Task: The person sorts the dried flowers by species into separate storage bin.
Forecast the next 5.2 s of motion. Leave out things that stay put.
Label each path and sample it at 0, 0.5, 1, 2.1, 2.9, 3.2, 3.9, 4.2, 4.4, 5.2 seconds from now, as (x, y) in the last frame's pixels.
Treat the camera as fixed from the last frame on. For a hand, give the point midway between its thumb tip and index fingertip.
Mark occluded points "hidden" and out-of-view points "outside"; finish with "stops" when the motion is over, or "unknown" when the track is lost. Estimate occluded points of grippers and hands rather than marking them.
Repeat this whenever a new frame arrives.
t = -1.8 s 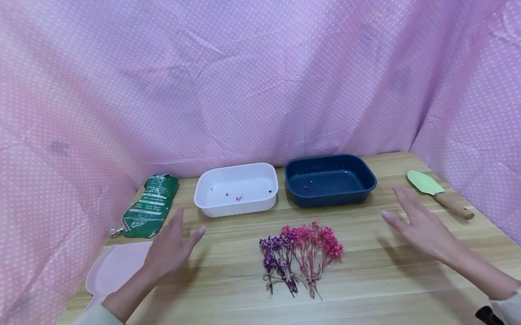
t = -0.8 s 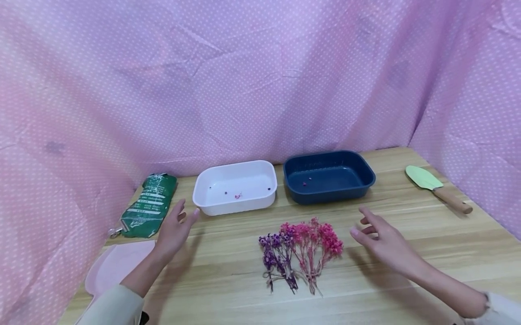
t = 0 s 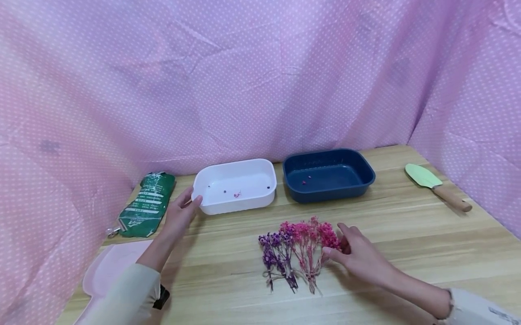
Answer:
bright pink dried flower bunch: (326, 246) (325, 247) (335, 240) (331, 225) (289, 182) (271, 169) (255, 170) (245, 185) (237, 192) (237, 192)
right hand: (331, 238) (324, 244) (340, 246) (327, 225) (282, 187) (265, 170) (252, 173) (252, 172) (255, 167) (320, 201)

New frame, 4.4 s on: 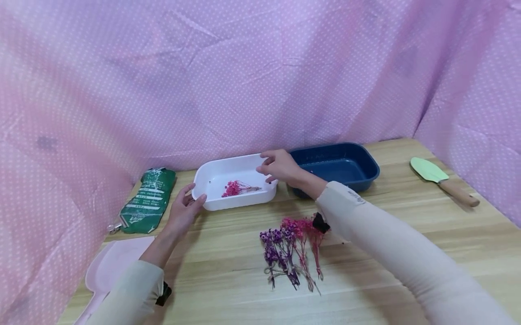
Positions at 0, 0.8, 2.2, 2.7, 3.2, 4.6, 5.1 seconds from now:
light pink dried flower bunch: (313, 239) (313, 239) (314, 234) (326, 213) (305, 189) (252, 169) (245, 178)
right hand: (256, 163) (322, 198) (319, 234) (329, 222) (308, 197) (254, 170) (275, 154)

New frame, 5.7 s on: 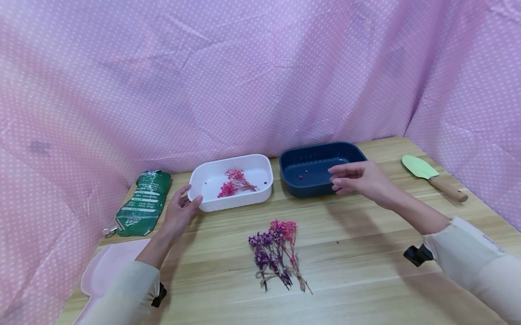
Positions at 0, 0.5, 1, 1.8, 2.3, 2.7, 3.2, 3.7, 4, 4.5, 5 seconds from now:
pink dried flower bunch: (290, 244) (290, 244) (290, 244) (283, 240) (294, 231) (290, 220) (287, 218) (253, 161) (248, 153) (228, 183) (228, 183)
purple dried flower bunch: (278, 250) (278, 250) (278, 250) (278, 250) (285, 250) (280, 232) (280, 241) stops
right hand: (333, 177) (341, 190) (319, 219) (289, 249) (301, 237) (300, 228) (293, 224) (254, 166) (249, 154) (246, 160) (308, 165)

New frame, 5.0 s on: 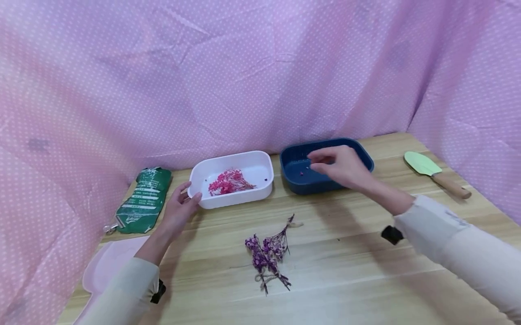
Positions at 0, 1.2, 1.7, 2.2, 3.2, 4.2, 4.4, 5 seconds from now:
small purple dried flower bunch: (260, 266) (260, 266) (260, 265) (247, 258) (277, 232) (294, 168) (294, 166) (304, 173)
long purple dried flower bunch: (265, 258) (265, 258) (266, 258) (261, 257) (298, 267) stops
left hand: (189, 187) (229, 247) (258, 268) (252, 259) (278, 230) (292, 165) (292, 162) (289, 172)
right hand: (309, 163) (365, 154) stops

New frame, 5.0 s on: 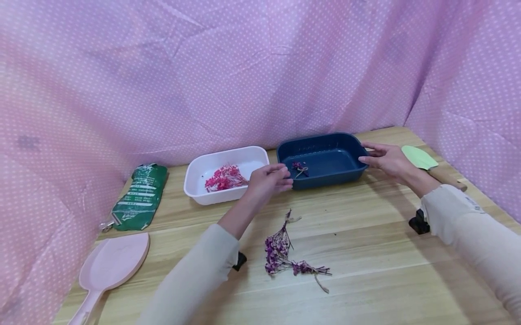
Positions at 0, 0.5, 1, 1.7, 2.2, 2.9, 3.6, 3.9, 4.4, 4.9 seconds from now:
purple dried flower bunch: (281, 237) (281, 237) (278, 233) (282, 194) (292, 165) (316, 169) stops
long purple dried flower bunch: (296, 266) (296, 266) (296, 266) (296, 266) (296, 266) (296, 266) (296, 266) (296, 266) (286, 263) (286, 213)
left hand: (285, 168) (278, 219) (276, 237) (284, 196) (291, 162) (287, 149) (282, 210) (283, 252) (286, 266) (288, 213)

